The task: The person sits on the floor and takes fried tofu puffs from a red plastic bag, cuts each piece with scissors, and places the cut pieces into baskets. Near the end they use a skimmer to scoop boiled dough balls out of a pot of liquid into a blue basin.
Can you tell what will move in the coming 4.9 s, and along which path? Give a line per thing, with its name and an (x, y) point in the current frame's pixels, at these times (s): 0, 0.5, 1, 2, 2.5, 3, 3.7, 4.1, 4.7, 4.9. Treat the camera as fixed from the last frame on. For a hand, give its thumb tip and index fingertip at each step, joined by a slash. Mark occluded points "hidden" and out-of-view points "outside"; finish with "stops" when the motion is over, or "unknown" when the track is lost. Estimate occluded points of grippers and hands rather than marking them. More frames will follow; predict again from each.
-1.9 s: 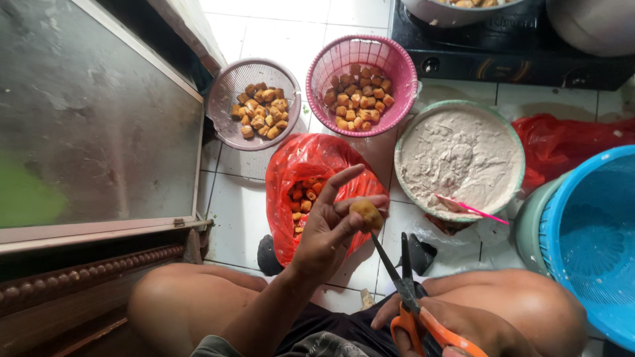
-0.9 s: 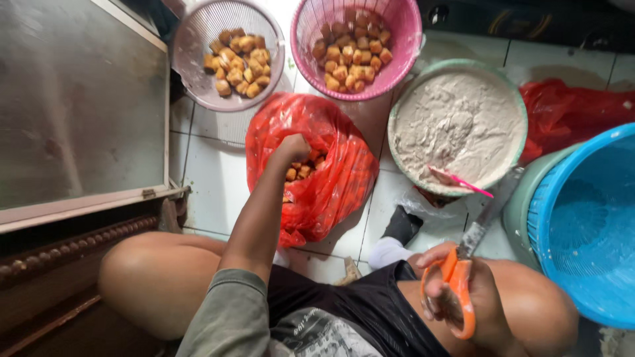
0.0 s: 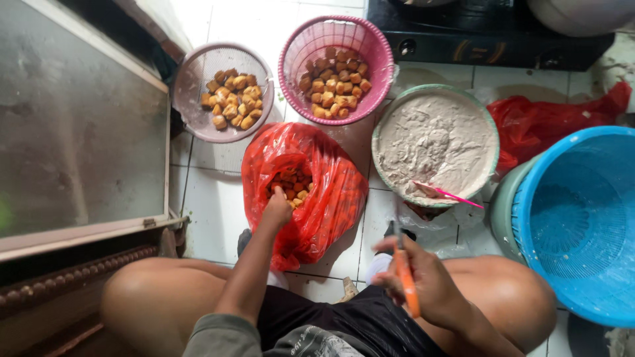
orange-handled scissors: (401, 254) (385, 267) (403, 251) (406, 258) (397, 245) (389, 245) (380, 255) (374, 263) (352, 249) (355, 252)
fried tofu puff: hidden (352, 169) (377, 215) hidden hidden hidden hidden hidden hidden hidden
fried tofu puff: hidden (345, 197) (364, 198) (409, 201) (389, 200) (360, 198) hidden hidden (280, 72) (280, 72)
left hand: (290, 190)/(285, 188) (339, 168)/(357, 156) (367, 208)/(378, 204) (396, 198)/(401, 179) (391, 205)/(396, 189) (361, 196)/(358, 189) (289, 165)/(290, 161) (302, 180)/(302, 170) (297, 93)/(282, 73) (285, 78)/(281, 77)
right hand: (378, 279)/(381, 250) (423, 322)/(351, 273) (396, 289)/(376, 266) (427, 316)/(367, 271) (384, 279)/(372, 261) (374, 274)/(368, 255) (373, 280)/(372, 247) (377, 281)/(370, 257) (381, 247)/(376, 231) (385, 239)/(382, 227)

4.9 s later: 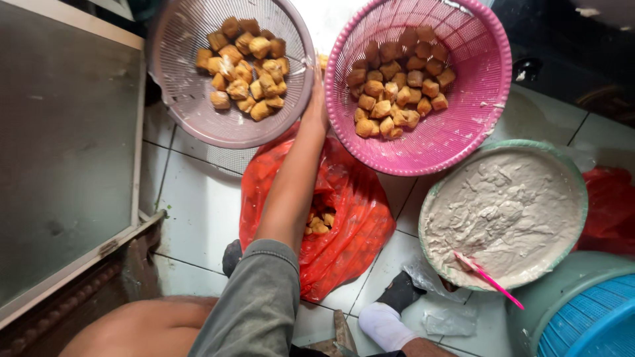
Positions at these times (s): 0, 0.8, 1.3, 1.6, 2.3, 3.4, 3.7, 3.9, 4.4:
fried tofu puff: (322, 61) (292, 159) hidden hidden hidden hidden hidden hidden hidden
fried tofu puff: hidden hidden hidden hidden outside outside outside outside (406, 276)
left hand: (329, 69)/(322, 56) (297, 141)/(293, 140) (313, 214)/(317, 198) (307, 221)/(309, 210) outside outside outside outside (405, 274)/(406, 272)
right hand: outside/(403, 333) outside outside outside outside outside outside outside outside

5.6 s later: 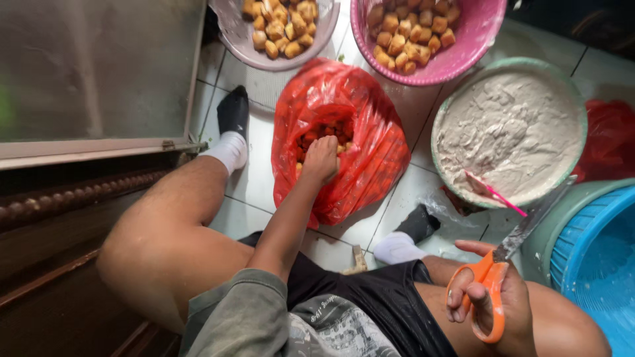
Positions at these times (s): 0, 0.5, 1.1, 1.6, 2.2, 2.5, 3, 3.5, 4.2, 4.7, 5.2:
orange-handled scissors: (498, 258) (449, 272) (456, 284) (453, 288) (514, 283) (522, 289) (518, 281) (528, 282) (513, 283) (490, 274) (448, 304)
fried tofu puff: hidden (441, 141) (462, 186) (443, 173) (440, 112) hidden hidden hidden hidden hidden hidden
fried tofu puff: hidden hidden hidden hidden hidden hidden hidden hidden hidden (346, 149) (444, 206)
left hand: (340, 152)/(337, 142) (430, 144)/(445, 128) (457, 193)/(462, 176) (441, 182)/(448, 170) (438, 123)/(432, 96) (332, 141)/(334, 133) (335, 168)/(330, 151) (347, 190)/(330, 169) (308, 169)/(305, 165) (350, 160)/(349, 146) (436, 205)/(450, 195)
right hand: (477, 288)/(459, 244) (468, 332)/(405, 254) (474, 352)/(419, 268) (464, 345)/(421, 276) (473, 328)/(460, 273) (499, 338)/(478, 277) (492, 322)/(475, 271) (493, 319)/(482, 273) (487, 319)/(473, 272) (468, 315)/(448, 267) outside/(403, 292)

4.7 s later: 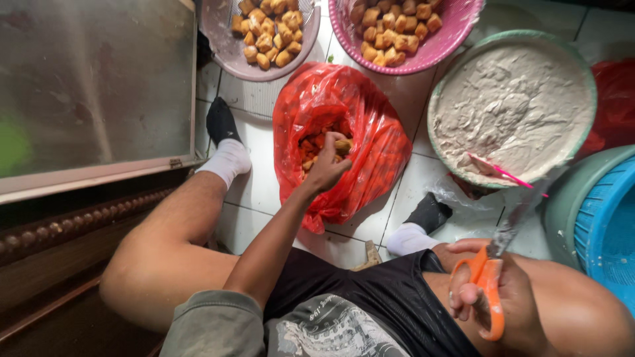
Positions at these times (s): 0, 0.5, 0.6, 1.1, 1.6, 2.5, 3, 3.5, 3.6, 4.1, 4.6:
orange-handled scissors: (492, 253) (448, 286) (446, 286) (466, 265) (481, 265) (462, 285) (454, 286) (452, 273) (468, 271) (494, 269) (485, 252)
fried tofu puff: (342, 146) (429, 188) (431, 193) (415, 132) hidden hidden hidden hidden hidden hidden hidden
fried tofu puff: hidden hidden hidden hidden hidden (397, 127) (441, 190) (444, 219) (440, 189) hidden hidden
left hand: (347, 157)/(345, 142) (420, 187)/(435, 176) (427, 200)/(438, 192) (413, 134)/(419, 124) (331, 159)/(333, 139) (396, 141)/(398, 132) (430, 195)/(459, 189) (440, 229)/(452, 221) (441, 187)/(452, 178) (334, 148)/(330, 142) (349, 179)/(340, 160)
right hand: (471, 296)/(450, 250) (485, 352)/(405, 279) (486, 353)/(407, 285) (449, 310)/(427, 275) (464, 311)/(444, 271) (463, 339)/(421, 282) (479, 347)/(416, 286) (447, 320)/(421, 283) (447, 314)/(429, 279) (467, 314)/(449, 271) (462, 295)/(445, 259)

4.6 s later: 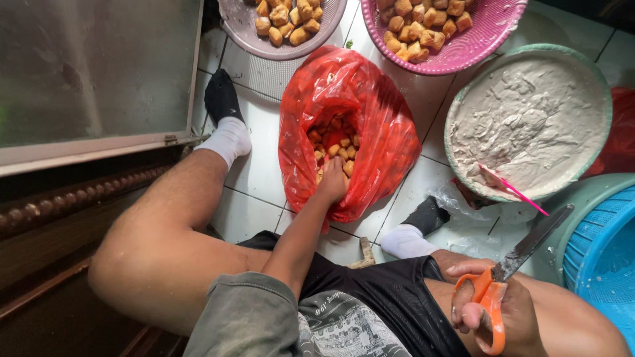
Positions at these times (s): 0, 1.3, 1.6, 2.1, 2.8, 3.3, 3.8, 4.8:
orange-handled scissors: (498, 274) (465, 306) (466, 299) (484, 283) (497, 281) (541, 261) (532, 276) (501, 283)
fried tofu puff: hidden (465, 199) (467, 246) hidden hidden hidden hidden hidden
fried tofu puff: hidden (440, 221) (458, 190) (490, 140) (464, 203) (507, 251) (486, 199) (470, 14)
fried tofu puff: hidden hidden hidden (467, 164) (439, 208) (483, 247) (444, 202) (458, 148)
left hand: (354, 174)/(346, 153) (453, 203)/(473, 198) (462, 256)/(472, 254) (495, 139)/(519, 113) (472, 209)/(477, 162) (513, 257)/(538, 185) (479, 209)/(485, 198) (484, 103)/(484, 80)
right hand: (473, 314)/(454, 273) outside/(419, 303) outside/(426, 303) (499, 348)/(439, 285) (489, 333)/(448, 291) (499, 271)/(492, 251) (505, 302)/(477, 265) (503, 347)/(451, 292)

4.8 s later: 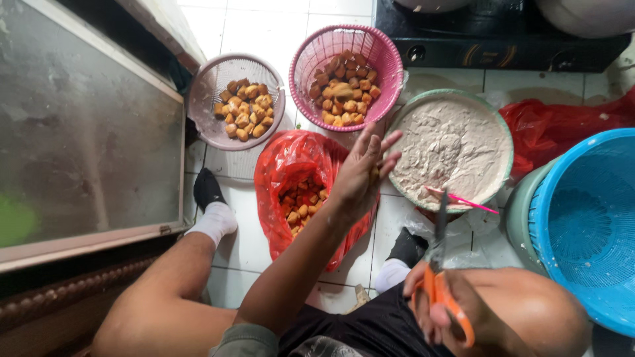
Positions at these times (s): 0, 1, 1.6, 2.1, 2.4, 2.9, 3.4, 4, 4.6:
orange-handled scissors: (436, 266) (450, 272) (448, 277) (453, 288) (451, 284) (453, 281) (451, 280) (419, 293) (416, 292)
fried tofu puff: hidden hidden hidden hidden hidden hidden hidden (376, 202) (395, 240)
fried tofu puff: hidden hidden hidden hidden hidden hidden hidden (356, 223) (368, 245)
left hand: (370, 137)/(375, 125) (320, 139)/(320, 143) (293, 235)/(282, 221) (289, 248)/(279, 234) (293, 249)/(288, 232) (291, 244)/(293, 226) (292, 233)/(289, 230) (372, 202)/(391, 187) (397, 250)/(400, 241)
right hand: (445, 316)/(409, 292) (427, 310)/(418, 290) (421, 318)/(417, 295) (428, 328)/(421, 302) (426, 322)/(422, 300) (425, 316)/(422, 295) (427, 314)/(423, 295) (456, 333)/(377, 306) (422, 340)/(404, 324)

